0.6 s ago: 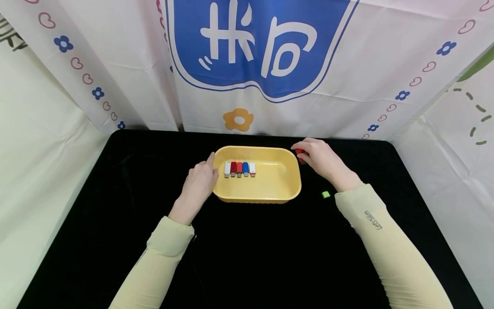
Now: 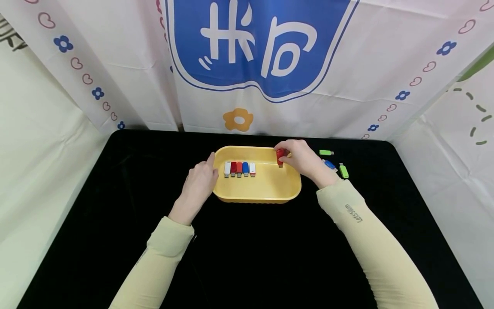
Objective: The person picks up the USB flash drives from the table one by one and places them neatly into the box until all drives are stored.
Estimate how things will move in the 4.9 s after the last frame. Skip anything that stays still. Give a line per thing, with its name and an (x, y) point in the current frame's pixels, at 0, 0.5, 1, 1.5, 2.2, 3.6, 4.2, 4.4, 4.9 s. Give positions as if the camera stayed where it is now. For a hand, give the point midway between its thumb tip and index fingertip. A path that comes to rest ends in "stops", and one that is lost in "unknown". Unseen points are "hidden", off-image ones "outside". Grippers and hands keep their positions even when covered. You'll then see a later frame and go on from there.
red USB flash drive: (280, 157) (272, 162) (265, 167) (262, 167) stops
right hand: (270, 155) (263, 161) (257, 166) (254, 164) (251, 166) (253, 170) (253, 170) (253, 169) (252, 163)

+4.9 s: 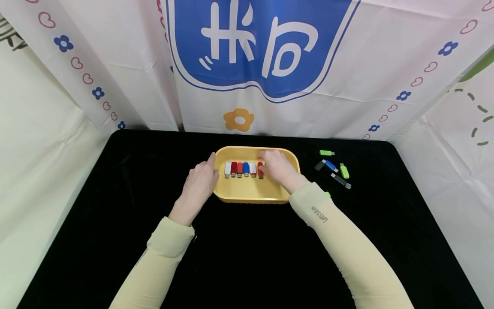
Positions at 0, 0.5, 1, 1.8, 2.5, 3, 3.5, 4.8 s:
black USB flash drive: (320, 165) (320, 165) (320, 165) (317, 165) (315, 165) (315, 164) (313, 159) (283, 156)
right hand: (252, 163) (271, 149) (301, 145) (312, 166) (310, 167) (309, 167) (303, 159) (276, 155)

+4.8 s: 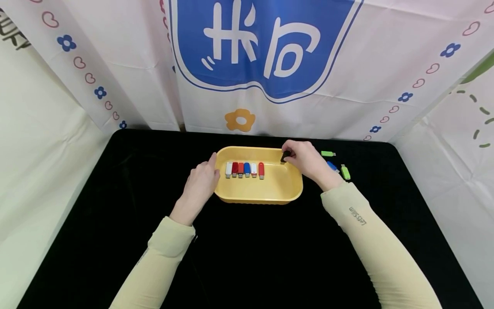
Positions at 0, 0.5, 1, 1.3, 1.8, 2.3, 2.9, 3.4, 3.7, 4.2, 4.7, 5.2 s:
black USB flash drive: (285, 156) (276, 164) (271, 168) stops
right hand: (277, 156) (267, 164) (261, 169) (261, 168) (259, 169) (259, 167) (259, 168) (259, 169) (259, 169) (259, 166) (264, 162) (271, 164)

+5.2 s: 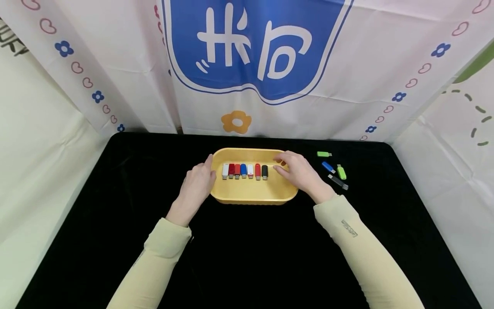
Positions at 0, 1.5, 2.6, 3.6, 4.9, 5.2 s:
black USB flash drive: (336, 179) (333, 178) (331, 178) (320, 167) (292, 164) (284, 166)
right hand: (266, 165) (327, 174) (325, 180) (310, 168) (281, 165) (274, 168)

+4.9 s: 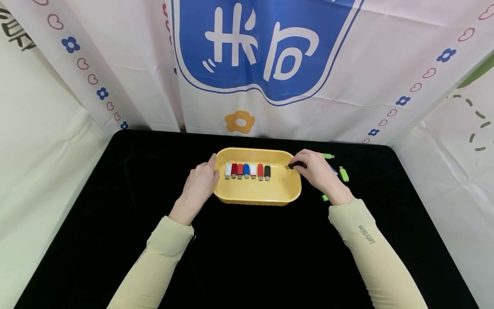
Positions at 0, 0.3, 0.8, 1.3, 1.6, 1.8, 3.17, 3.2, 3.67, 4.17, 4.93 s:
black USB flash drive: (296, 165) (288, 167) (280, 172) (277, 173) stops
right hand: (285, 165) (277, 168) (271, 172) (269, 173) (268, 173) (267, 175) (267, 172) (267, 172) (267, 172) (267, 162) (311, 145)

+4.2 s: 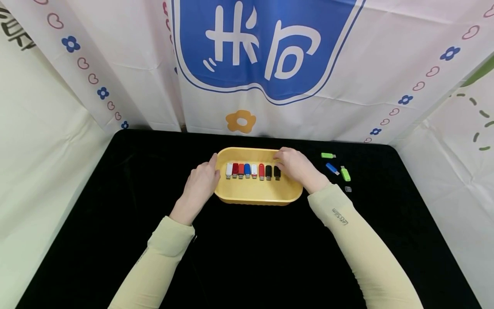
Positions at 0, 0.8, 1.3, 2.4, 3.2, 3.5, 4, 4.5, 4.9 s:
blue USB flash drive: (333, 169) (333, 169) (333, 169) (329, 166) (325, 164) (322, 161) (316, 157) (308, 154) (303, 154)
right hand: (268, 162) (312, 145) (322, 157) (321, 165) (316, 164) (313, 161) (304, 154) (299, 151) (293, 151)

